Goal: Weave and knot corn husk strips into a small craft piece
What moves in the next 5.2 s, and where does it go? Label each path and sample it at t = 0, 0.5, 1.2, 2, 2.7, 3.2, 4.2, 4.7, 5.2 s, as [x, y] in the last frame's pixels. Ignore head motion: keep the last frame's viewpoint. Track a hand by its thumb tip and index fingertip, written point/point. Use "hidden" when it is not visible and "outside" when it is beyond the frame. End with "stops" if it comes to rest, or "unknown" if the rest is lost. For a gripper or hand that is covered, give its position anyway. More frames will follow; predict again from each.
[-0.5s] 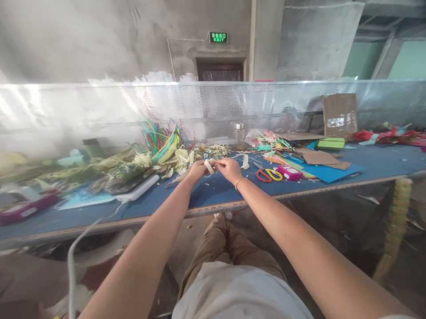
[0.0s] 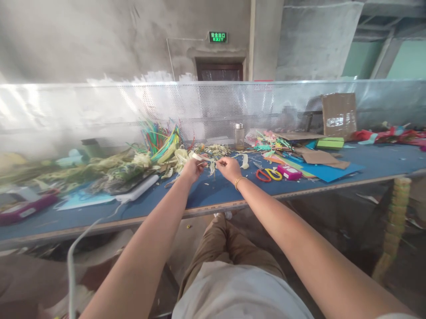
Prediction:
left hand: [201, 157]/[205, 157] [215, 164]/[214, 165] [211, 162]/[209, 164] [210, 160]/[208, 164] [209, 161]/[207, 164] [213, 164]/[212, 165] stops

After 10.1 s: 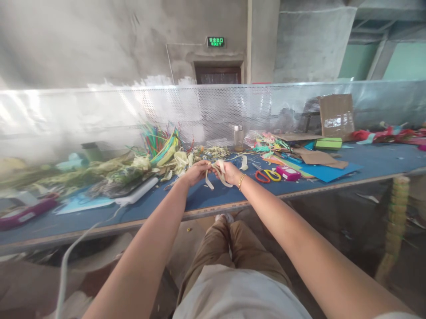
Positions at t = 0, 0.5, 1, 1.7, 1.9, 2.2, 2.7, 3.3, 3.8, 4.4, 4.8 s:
right hand: [216, 165]/[213, 168] [223, 156]/[214, 168] [212, 165]/[216, 167] [215, 164]/[216, 167] [212, 169]/[214, 169] [211, 170]/[213, 170] [213, 169]/[216, 168] [216, 166]/[215, 166] [216, 166]/[215, 164] [211, 174]/[212, 160] [213, 168]/[212, 163]

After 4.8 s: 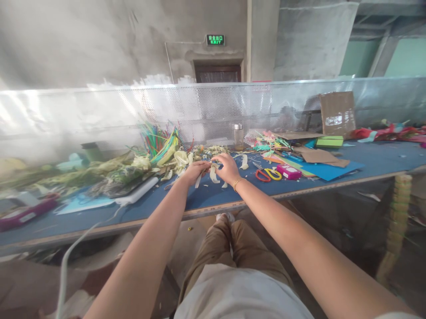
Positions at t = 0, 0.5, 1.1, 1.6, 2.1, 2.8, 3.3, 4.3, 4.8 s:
right hand: [213, 168]/[212, 162] [214, 162]/[217, 165] [213, 163]/[218, 166] [212, 164]/[215, 166] [213, 162]/[217, 164] [215, 159]/[216, 162] [213, 164]/[212, 165] [216, 159]/[214, 163] [220, 155]/[218, 162]

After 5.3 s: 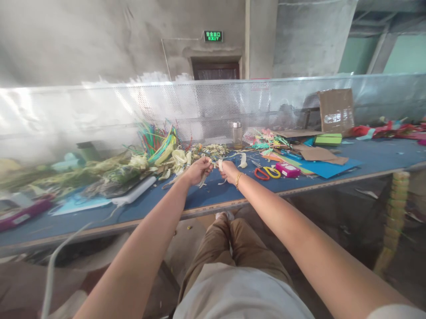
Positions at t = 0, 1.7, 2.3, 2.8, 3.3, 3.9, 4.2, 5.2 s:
knotted pale corn husk strips: [214, 165] [208, 163] [203, 164] [209, 164] [207, 168] stops
right hand: [216, 164]/[218, 167] [222, 149]/[218, 152] [206, 165]/[204, 170] [211, 161]/[209, 161] [212, 166]/[211, 172] [214, 165]/[213, 172] [213, 164]/[212, 171] [212, 163]/[213, 168]

